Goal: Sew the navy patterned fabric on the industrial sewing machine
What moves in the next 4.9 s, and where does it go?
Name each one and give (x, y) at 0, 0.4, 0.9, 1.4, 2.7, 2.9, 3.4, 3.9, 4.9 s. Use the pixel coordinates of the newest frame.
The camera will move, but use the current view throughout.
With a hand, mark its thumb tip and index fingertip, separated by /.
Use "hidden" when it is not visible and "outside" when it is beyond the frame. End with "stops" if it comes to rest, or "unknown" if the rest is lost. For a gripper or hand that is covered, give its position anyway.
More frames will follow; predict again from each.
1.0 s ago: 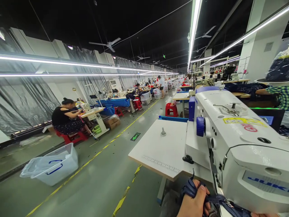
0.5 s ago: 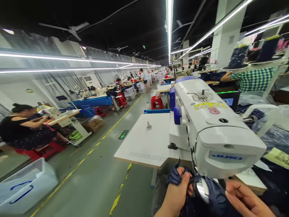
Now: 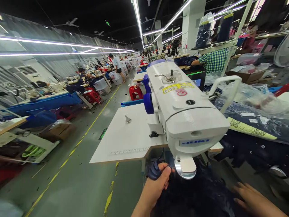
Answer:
navy patterned fabric: (187, 194) (190, 195) (192, 183) (192, 176) (187, 183) (187, 184) (188, 184) stops
left hand: (169, 165)/(172, 172) (187, 191)/(185, 201) (178, 157)/(177, 152) (181, 156)/(173, 150) (180, 157)/(177, 153) (181, 156)/(178, 149) (181, 155)/(178, 148) (180, 155)/(174, 145) (174, 152)/(175, 148)
right hand: (228, 193)/(228, 189) (196, 198)/(198, 206) (194, 141)/(193, 144) (192, 120)/(192, 121) (196, 160)/(189, 161) (195, 161)/(187, 160) (186, 155)/(183, 147) (188, 154)/(186, 150) (195, 153)/(192, 152)

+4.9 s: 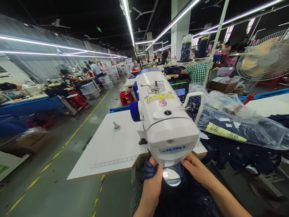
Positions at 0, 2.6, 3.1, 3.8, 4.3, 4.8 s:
navy patterned fabric: (176, 192) (167, 183) (178, 200) (183, 212) (179, 198) (177, 190)
left hand: (161, 160)/(163, 156) (152, 171)/(152, 174) (162, 183)/(162, 185) outside (164, 179)/(161, 186) (166, 164)/(165, 158)
right hand: (181, 159)/(179, 159) (179, 160)/(176, 155) (200, 181)/(204, 187) (184, 204)/(174, 199) (184, 176)/(185, 176) unknown

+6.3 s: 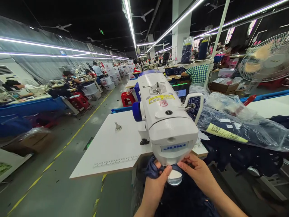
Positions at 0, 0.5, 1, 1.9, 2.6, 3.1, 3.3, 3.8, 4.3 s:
left hand: (169, 165)/(169, 164) (171, 166)/(173, 162) (171, 167)/(171, 162) (169, 162)/(168, 157) (167, 163)/(166, 154) (168, 163)/(167, 166) (165, 162)/(165, 156) (160, 161)/(162, 160) (160, 162)/(160, 160)
right hand: (178, 162)/(178, 162) (179, 167)/(174, 166) (185, 176)/(175, 170) (182, 167)/(174, 163) (177, 158)/(172, 156) (176, 159)/(173, 154) (179, 160)/(178, 160) (182, 159)/(180, 158) (182, 160)/(181, 159)

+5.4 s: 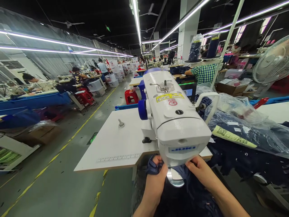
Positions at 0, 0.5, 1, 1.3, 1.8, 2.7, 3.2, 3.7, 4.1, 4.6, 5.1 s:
navy patterned fabric: (182, 192) (186, 186) (178, 192) (176, 195) (180, 199) (186, 213) (179, 193) (182, 188) (183, 188) (183, 190) (179, 190)
left hand: (168, 161)/(168, 161) (167, 160)/(163, 160) (139, 161)/(153, 167) (140, 166)/(153, 172) (147, 165)/(156, 171) (190, 211)/outside (168, 165)/(166, 163) (173, 163)/(170, 159) stops
right hand: (186, 160)/(185, 160) (184, 158)/(184, 159) (182, 160)/(181, 160) (182, 161)/(178, 154) (188, 172)/(189, 173) (189, 211)/(182, 204) (185, 163)/(186, 168) unknown

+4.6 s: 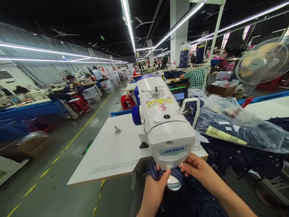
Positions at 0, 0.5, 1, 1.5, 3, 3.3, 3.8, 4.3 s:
left hand: (169, 167)/(167, 161) (170, 167)/(168, 163) (170, 166)/(169, 165) (170, 165)/(169, 161) (165, 165)/(163, 155) (165, 163)/(162, 154) (165, 163)/(165, 162) (165, 162)/(165, 158)
right hand: (181, 164)/(178, 162) (183, 173)/(176, 170) (181, 171)/(173, 167) (179, 169)/(175, 170) (182, 164)/(180, 163) stops

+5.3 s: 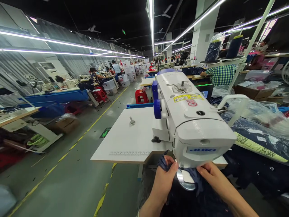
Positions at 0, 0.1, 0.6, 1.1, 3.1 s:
navy patterned fabric: (192, 194) (193, 196) (201, 204) (202, 198) (199, 187)
left hand: (177, 162)/(176, 161) (175, 162)/(175, 161) (167, 162)/(165, 165) (168, 167)/(166, 169) (183, 163)/(178, 160)
right hand: (196, 164)/(190, 156) (196, 164)/(190, 156) (195, 165)/(194, 165) (201, 172)/(203, 174) unknown

